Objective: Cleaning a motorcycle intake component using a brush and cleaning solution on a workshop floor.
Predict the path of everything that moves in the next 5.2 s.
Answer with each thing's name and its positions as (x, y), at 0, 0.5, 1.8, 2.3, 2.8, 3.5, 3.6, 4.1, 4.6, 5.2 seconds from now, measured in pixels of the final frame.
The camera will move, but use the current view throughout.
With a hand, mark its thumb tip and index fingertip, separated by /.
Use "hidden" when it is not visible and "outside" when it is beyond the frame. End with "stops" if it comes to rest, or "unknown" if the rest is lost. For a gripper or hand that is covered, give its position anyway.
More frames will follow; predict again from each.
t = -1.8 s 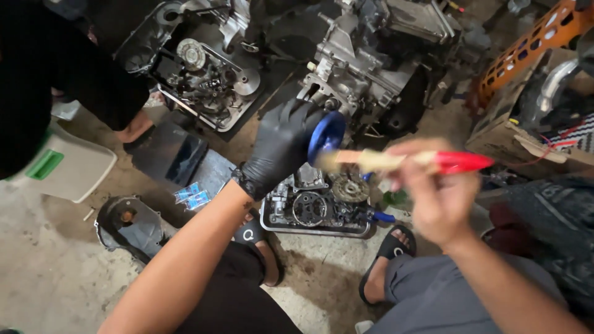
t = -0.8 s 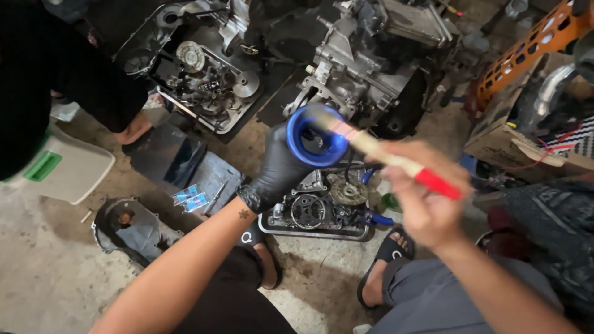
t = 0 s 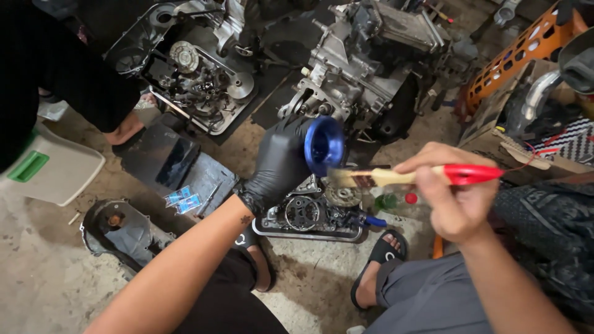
blue metal intake funnel (velocity stack): (323, 146) (332, 159) (327, 155) (323, 144) (311, 138) (317, 143) (314, 149) (314, 152) (313, 153) (314, 142)
paintbrush with red-tipped wooden handle: (412, 176) (406, 176) (412, 179) (383, 204) (374, 208) (373, 180) (394, 172) (413, 177) (381, 188) (369, 171)
left hand: (318, 154)/(327, 126) (346, 157)/(348, 131) (327, 142)/(336, 120) (328, 126)/(324, 113) (322, 134)/(318, 117) (329, 169)/(321, 133) (329, 170)/(326, 132) (330, 167)/(327, 127) (325, 166)/(325, 129) (333, 157)/(312, 113)
right hand: (418, 178)/(401, 170) (393, 181)/(391, 167) (423, 173)/(408, 170) (389, 202)/(373, 195) (378, 212)/(378, 208) (380, 192)/(368, 178) (404, 171)/(388, 166) (425, 170)/(409, 168) (385, 193)/(370, 181) (369, 178)/(369, 163)

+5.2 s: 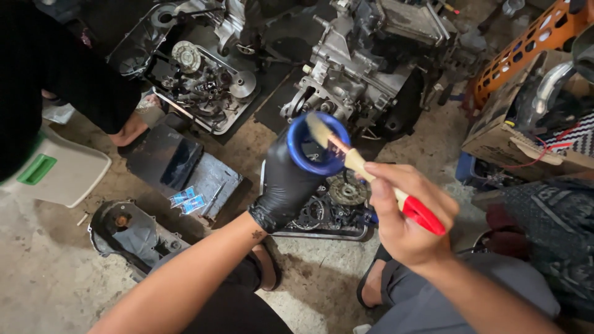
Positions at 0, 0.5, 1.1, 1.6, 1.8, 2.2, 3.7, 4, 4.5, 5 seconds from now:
blue metal intake funnel (velocity stack): (318, 144) (322, 145) (337, 174) (329, 169) (327, 161) (322, 153) (334, 168) (332, 161) (317, 144) (311, 128)
paintbrush with red-tipped wooden handle: (373, 173) (374, 182) (402, 191) (434, 194) (427, 221) (383, 232) (441, 170) (420, 170) (473, 150) (385, 176)
left hand: (337, 159)/(316, 114) (336, 158)/(324, 117) (346, 166)/(353, 143) (332, 152)/(345, 131) (323, 148)/(338, 119) (320, 143)/(324, 117) (325, 160)/(333, 135) (323, 165)/(324, 150) (337, 154)/(331, 135) (282, 106)/(320, 107)
right hand: (373, 181)/(373, 166) (368, 204)/(369, 183) (391, 182)/(385, 178) (457, 178)/(434, 186) (453, 224)/(423, 211) (369, 235)/(371, 222) (468, 167)/(453, 162) (418, 178)/(419, 161) (499, 150)/(491, 137) (392, 191)/(389, 173)

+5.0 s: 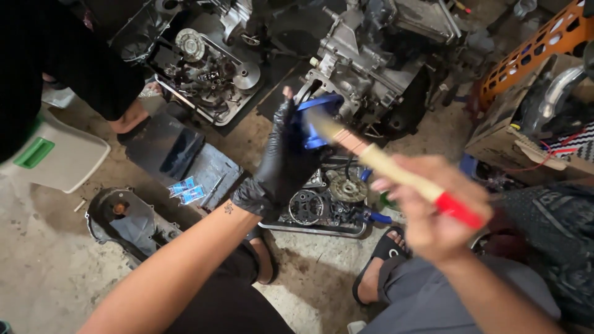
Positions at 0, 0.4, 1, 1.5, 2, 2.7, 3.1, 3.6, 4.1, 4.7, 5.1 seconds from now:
blue metal intake funnel (velocity stack): (316, 122) (321, 126) (335, 134) (327, 136) (331, 142) (322, 132) (321, 137) (319, 138) (315, 129) (319, 142) (322, 135)
paintbrush with red-tipped wooden handle: (393, 172) (391, 153) (366, 196) (385, 182) (381, 192) (420, 181) (432, 173) (446, 164) (437, 169) (442, 167) (431, 162)
left hand: (288, 97)/(326, 100) (294, 107)/(328, 112) (307, 115)/(341, 117) (301, 118)/(334, 114) (308, 128)/(335, 126) (312, 130)/(320, 112) (304, 126)/(331, 122) (288, 126)/(307, 114) (283, 119)/(308, 111) (290, 125)/(312, 113) (285, 119)/(318, 118)
right hand: (400, 187)/(398, 169) (392, 168)/(401, 150) (359, 209)/(361, 194) (382, 179)/(387, 171) (381, 199)/(386, 183) (429, 175)/(418, 169) (444, 166)/(433, 162) (459, 155)/(457, 151) (456, 165)/(445, 158) (461, 163)/(450, 157) (442, 157)/(434, 150)

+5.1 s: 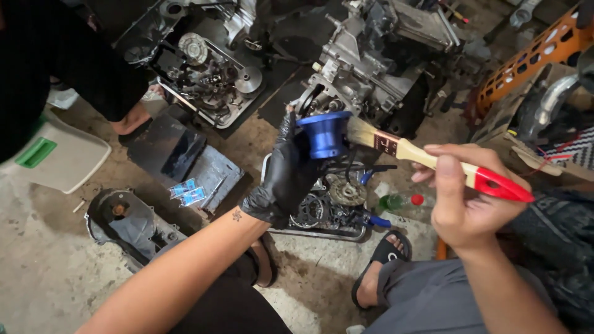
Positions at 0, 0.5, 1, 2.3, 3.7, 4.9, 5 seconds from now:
blue metal intake funnel (velocity stack): (325, 135) (317, 136) (315, 146) (310, 147) (343, 147) stops
paintbrush with red-tipped wooden handle: (434, 161) (419, 168) (425, 179) (345, 206) (481, 159) (449, 191) (440, 184)
left hand: (289, 119)/(321, 118) (294, 118)/(316, 115) (278, 125)/(309, 126) (272, 128)/(314, 125) (360, 179)/(356, 141) (350, 180)/(343, 118) (354, 181)/(344, 118)
right hand: (445, 157)/(438, 149) (430, 167)/(420, 158) (446, 182)/(444, 169) (340, 234)/(345, 219) (506, 149)/(498, 149) (453, 170)/(431, 177) (438, 162)/(417, 162)

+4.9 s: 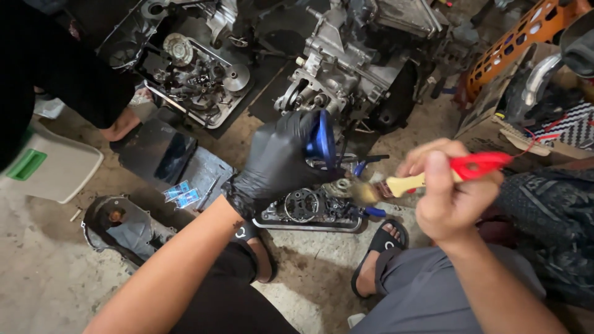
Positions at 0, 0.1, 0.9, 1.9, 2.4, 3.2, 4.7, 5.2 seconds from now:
blue metal intake funnel (velocity stack): (323, 141) (325, 143) (351, 154) (323, 155) (302, 143) (303, 142) (309, 151) (316, 145)
paintbrush with red-tipped wooden handle: (429, 178) (419, 172) (390, 149) (360, 173) (433, 184) (419, 158) (392, 161) (342, 204)
left hand: (334, 173)/(323, 111) (338, 174)/(324, 112) (320, 190)/(345, 116) (289, 126)/(325, 133) (274, 116)/(306, 118) (273, 117)/(291, 108) (272, 116)/(316, 120) (292, 137)/(291, 109)
right hand: (431, 157)/(410, 165) (416, 150)/(396, 152) (351, 189)/(366, 123) (320, 194)/(341, 130) (444, 175)/(418, 154) (429, 169)/(427, 149) (396, 162)/(397, 151) (336, 217)/(336, 200)

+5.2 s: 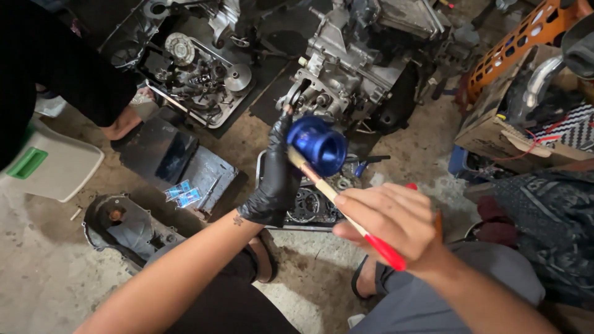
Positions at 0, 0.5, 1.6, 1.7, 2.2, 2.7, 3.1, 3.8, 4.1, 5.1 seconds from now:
blue metal intake funnel (velocity stack): (316, 147) (296, 141) (322, 157) (323, 161) (328, 166) (323, 168) (323, 159) (322, 167) (304, 151) (299, 149)
paintbrush with red-tipped wooden handle: (343, 205) (354, 195) (381, 184) (383, 170) (442, 145) (411, 177) (424, 171) (438, 150) (411, 182) (384, 179)
left hand: (293, 139)/(292, 112) (256, 119)/(282, 124) (299, 123)/(323, 129) (297, 122)/(318, 152) (314, 136)/(328, 138) (318, 141)/(327, 134) (339, 155)/(332, 124) (308, 146)/(334, 141) (269, 119)/(297, 124) (264, 124)/(296, 124)
right hand: (337, 219)/(337, 202) (352, 197)/(350, 190) (380, 186)/(373, 174) (389, 173)/(379, 166) (458, 129)/(443, 137) (423, 168)/(410, 169) (431, 161)/(418, 162) (463, 135)/(441, 143) (448, 193)/(421, 173) (404, 182)/(383, 168)

